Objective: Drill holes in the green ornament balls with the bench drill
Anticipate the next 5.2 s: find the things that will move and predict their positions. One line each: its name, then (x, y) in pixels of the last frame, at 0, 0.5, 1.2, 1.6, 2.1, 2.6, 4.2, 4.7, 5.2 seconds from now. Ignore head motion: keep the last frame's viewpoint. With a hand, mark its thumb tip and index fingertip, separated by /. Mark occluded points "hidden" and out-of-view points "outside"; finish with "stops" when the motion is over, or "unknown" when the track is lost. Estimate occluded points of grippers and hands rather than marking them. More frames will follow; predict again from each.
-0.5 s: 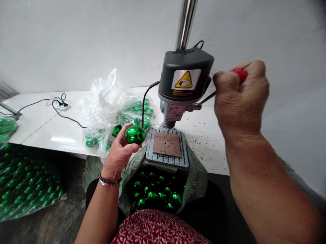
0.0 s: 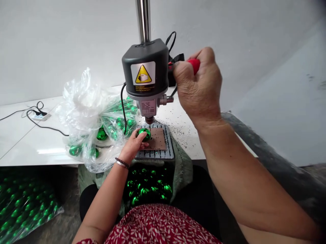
shiny green ornament ball: (145, 134) (149, 134) (152, 136) (152, 135) (151, 136) (152, 136) hidden hidden hidden
drill feed lever with red knob: (193, 66) (192, 67) (194, 80) (194, 94) (193, 102) (190, 114) (195, 66) stops
clear plastic bag of green balls: (95, 122) (95, 122) (95, 122) (95, 122) (95, 122) (95, 122) (99, 121) (99, 120) (103, 117)
left hand: (147, 132)/(144, 129) (153, 136)/(148, 128) (157, 141)/(154, 131) (156, 140)/(152, 129) (156, 140)/(150, 129) (156, 140)/(151, 129) (95, 152)/(100, 146) (92, 145)/(87, 137) (89, 141)/(92, 140)
right hand: (176, 64)/(188, 69) (175, 62)/(189, 69) (177, 77)/(186, 81) (180, 92)/(186, 95) (178, 99)/(184, 102) (178, 110)/(182, 112) (181, 65)/(180, 67) (177, 63)/(180, 68) (180, 65)/(182, 67)

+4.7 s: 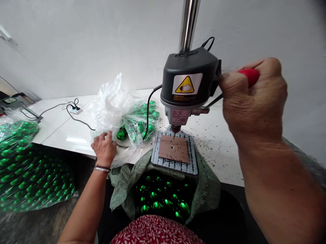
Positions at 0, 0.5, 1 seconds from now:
left hand: (115, 142)/(111, 133) (112, 137)/(114, 137) (133, 140)/(129, 135)

